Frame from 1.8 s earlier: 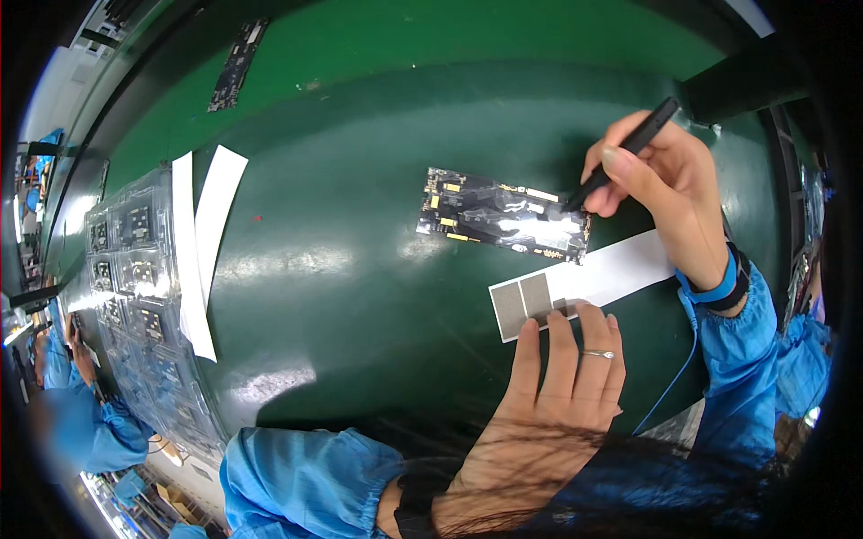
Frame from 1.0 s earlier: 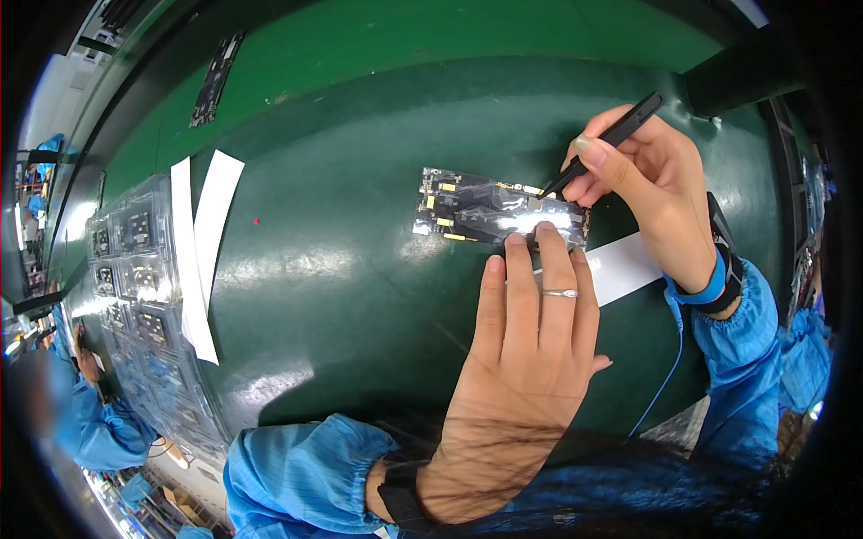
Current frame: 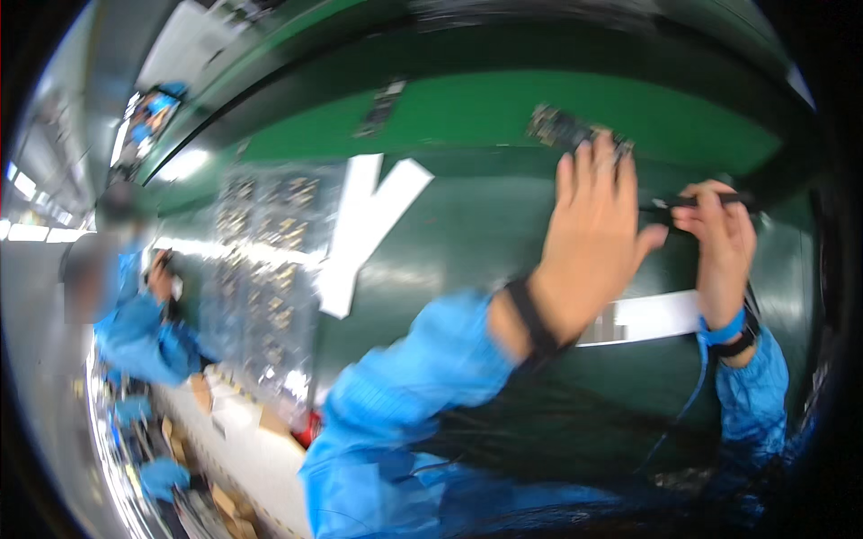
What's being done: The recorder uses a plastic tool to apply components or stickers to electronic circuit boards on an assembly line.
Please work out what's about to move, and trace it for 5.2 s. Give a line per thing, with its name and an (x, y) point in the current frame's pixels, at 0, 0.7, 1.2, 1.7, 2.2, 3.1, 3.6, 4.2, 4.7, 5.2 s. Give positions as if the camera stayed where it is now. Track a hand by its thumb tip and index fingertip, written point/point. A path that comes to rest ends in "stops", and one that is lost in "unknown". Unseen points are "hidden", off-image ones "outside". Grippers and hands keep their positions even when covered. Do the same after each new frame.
black plastic tweezers: (701, 202) (695, 194) (701, 198) (715, 206) (714, 213) (703, 192) (713, 204) (714, 199) (722, 202) (714, 202)
black circuit board: (580, 136) (508, 69) stops
black circuit board: hidden hidden hidden hidden hidden hidden (609, 247) (631, 244) (628, 236) (625, 229)
black circuit board: hidden hidden hidden (258, 191) (272, 171) (562, 254) (529, 262) (517, 200) (609, 200) (618, 201)
left hand: (655, 241)/(624, 161) (244, 253)/(223, 254) (216, 207)/(220, 215) (231, 181)/(230, 185) (253, 165)/(242, 176) (549, 248)/(519, 226) (552, 243)/(533, 225) (532, 154)/(523, 150) (594, 244)/(615, 206) (609, 236)/(621, 198)
right hand: (708, 196)/(696, 190) (695, 189)/(688, 177) (710, 192)/(702, 184) (721, 201)/(709, 192) (720, 209)/(712, 197) (704, 182)/(689, 174) (718, 195)/(702, 189) stops

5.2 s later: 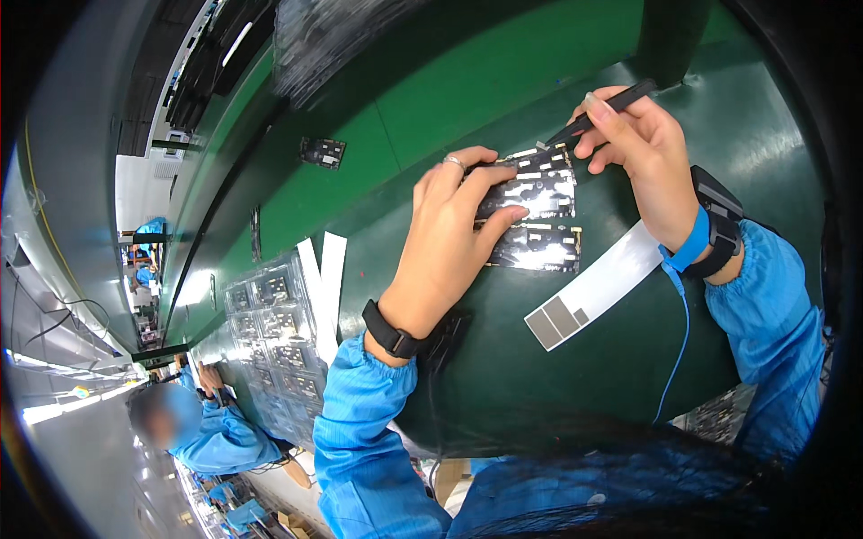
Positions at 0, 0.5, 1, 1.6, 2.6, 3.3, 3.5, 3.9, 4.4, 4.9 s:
black plastic tweezers: (597, 115) (599, 112) (553, 115) (540, 108) (625, 270) (625, 218) (624, 218) (621, 211) (624, 212) (631, 215)
black circuit board: (530, 248) (530, 248) (530, 248) (530, 248) (530, 248) (528, 301) (529, 302) (533, 300) (538, 300) (542, 300)
black circuit board: (523, 198) (545, 242) stops
black circuit board: (520, 164) (491, 191) (491, 197) (496, 202) (497, 182) stops
white backing strip with gray stickers: (595, 290) (595, 290) (595, 290) (595, 290) (627, 317) (636, 302) stops
left hand: (512, 213)/(503, 171) (483, 197)/(467, 179) (573, 290)/(537, 214) (584, 287)/(535, 214) (608, 415)/(617, 364) (630, 378)/(605, 313) (630, 378)/(605, 313) (629, 377)/(605, 310) (631, 386)/(609, 318) (636, 377)/(616, 313)
right hand: (594, 103)/(578, 106) (597, 101)/(579, 104) (539, 132)/(537, 132) (530, 121)/(532, 123) (617, 306)/(613, 290) (611, 232)/(611, 228) (612, 231)/(610, 226) (611, 224)/(607, 218) (614, 226)/(610, 220) (620, 230)/(615, 224)

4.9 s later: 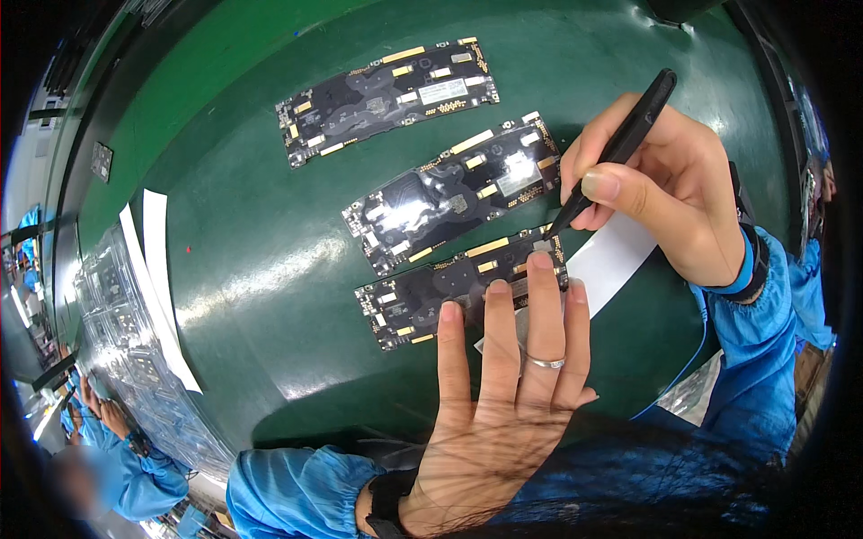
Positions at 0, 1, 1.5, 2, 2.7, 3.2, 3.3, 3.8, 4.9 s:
black plastic tweezers: (612, 154) (636, 180) (639, 183) (616, 258) (606, 159) (495, 144) (496, 144) (499, 142) (576, 228)
black circuit board: (461, 287) (468, 282) (462, 280) (430, 280) (430, 280) (429, 283) (426, 285) (423, 280) (177, 55)
white backing strip with gray stickers: (591, 272) (591, 272) (591, 272) (544, 299) (565, 280) (570, 278) (570, 278) (570, 278) (519, 267)
left hand: (593, 377)/(567, 296) (584, 394)/(575, 321) (583, 373)/(569, 294) (573, 426)/(572, 361) (571, 419)/(569, 353) (559, 381)/(524, 301) (543, 378)/(521, 301) (560, 374)/(512, 282) (539, 416)/(527, 326)
right hand: (596, 174)/(581, 164) (608, 213)/(605, 200) (605, 220)/(604, 203) (582, 311)/(579, 281) (576, 201)/(562, 183) (479, 170)/(472, 161) unknown

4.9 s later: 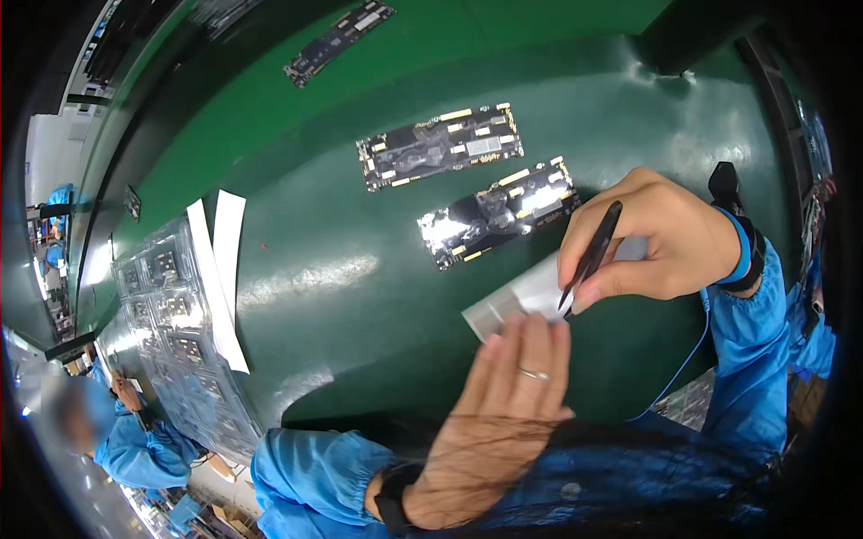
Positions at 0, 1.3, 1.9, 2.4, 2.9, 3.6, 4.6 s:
black plastic tweezers: (591, 256) (588, 192) (592, 120) (592, 122) (581, 234) (546, 216) (555, 127)
black circuit board: (499, 213) (499, 213) (492, 220) stops
white backing strip with gray stickers: (546, 284) (540, 276) (577, 255) (577, 255) (577, 255) hidden (574, 243)
left hand: (556, 411)/(550, 331) (554, 384)/(526, 302) (575, 337)/(546, 241) (574, 334)/(545, 236) (583, 397)/(575, 324) unknown
right hand: (582, 284)/(570, 265) (576, 208)/(567, 197) (578, 130)/(568, 128) (576, 136)/(569, 136) (561, 255)/(551, 234) (530, 239)/(521, 225) (540, 135)/(532, 137)

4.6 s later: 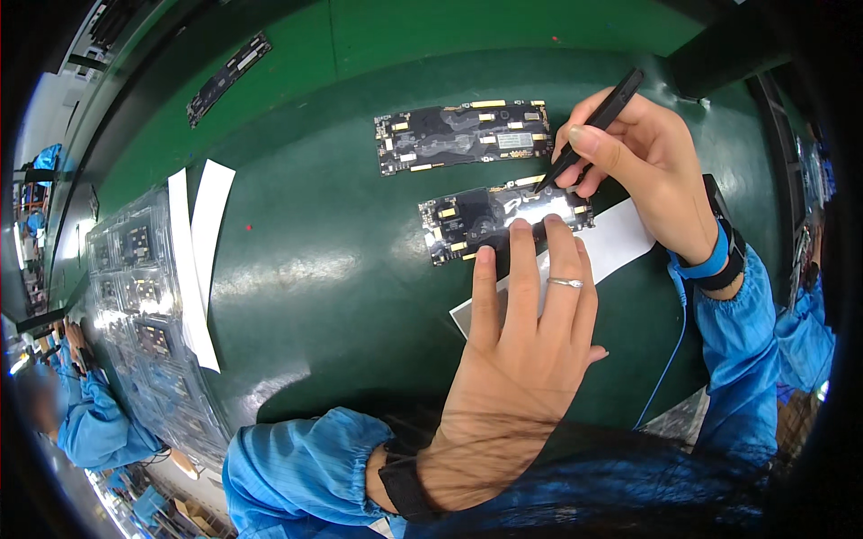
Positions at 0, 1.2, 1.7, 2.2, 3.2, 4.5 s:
black plastic tweezers: (591, 128) (582, 239) (641, 169) (633, 151) (648, 118) (609, 196)
black circuit board: (504, 218) (501, 217) (501, 217) (501, 219) (514, 227) outside
white backing strip with gray stickers: (591, 251) (555, 290) (571, 267) (595, 252) (595, 252) (579, 261)
left hand: (590, 351)/(566, 257) (577, 393)/(581, 331) (587, 383)/(581, 314) (593, 367)/(582, 267) (494, 253)/(489, 202) (605, 380)/(616, 297)
right hand: (577, 133)/(564, 136) (562, 270)/(552, 250) (627, 177)/(612, 167) (621, 159)/(610, 156) (638, 112)/(618, 115) (594, 221)/(584, 202)

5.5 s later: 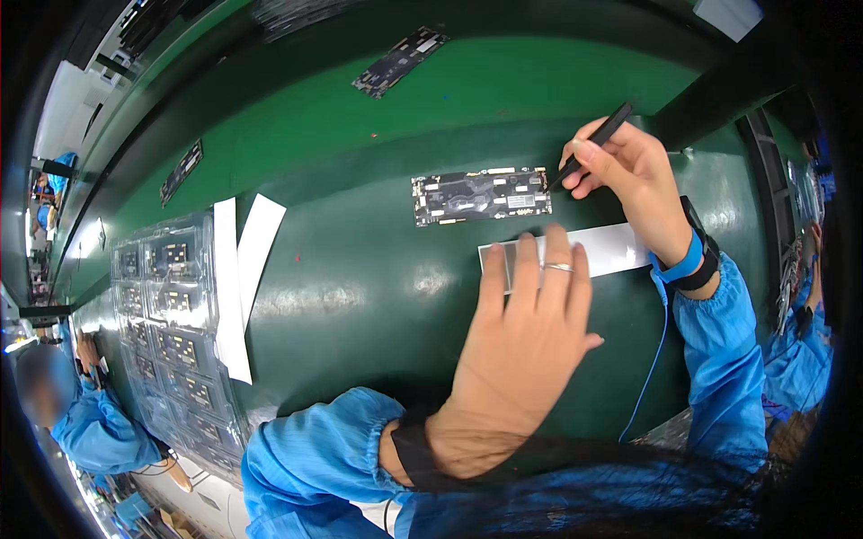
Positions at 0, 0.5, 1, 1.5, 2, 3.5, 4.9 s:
black plastic tweezers: (591, 146) (581, 144) (581, 141) (575, 140) (625, 164) (534, 125) (569, 103)
black circuit board: (481, 195) (481, 195) (478, 197) (477, 193) (481, 195) (476, 195) (398, 46)
left hand: (590, 344)/(574, 260) (571, 329)/(549, 239) (574, 323)/(543, 234) (571, 320)/(542, 230) (590, 366)/(563, 273) (553, 311)/(521, 223) (407, 70)/(373, 59)
right hand: (582, 143)/(568, 145) (573, 141)/(563, 149) (571, 141)/(559, 146) (564, 140)/(554, 148) (596, 187)/(585, 173) (519, 116)/(521, 137) (568, 84)/(550, 94)

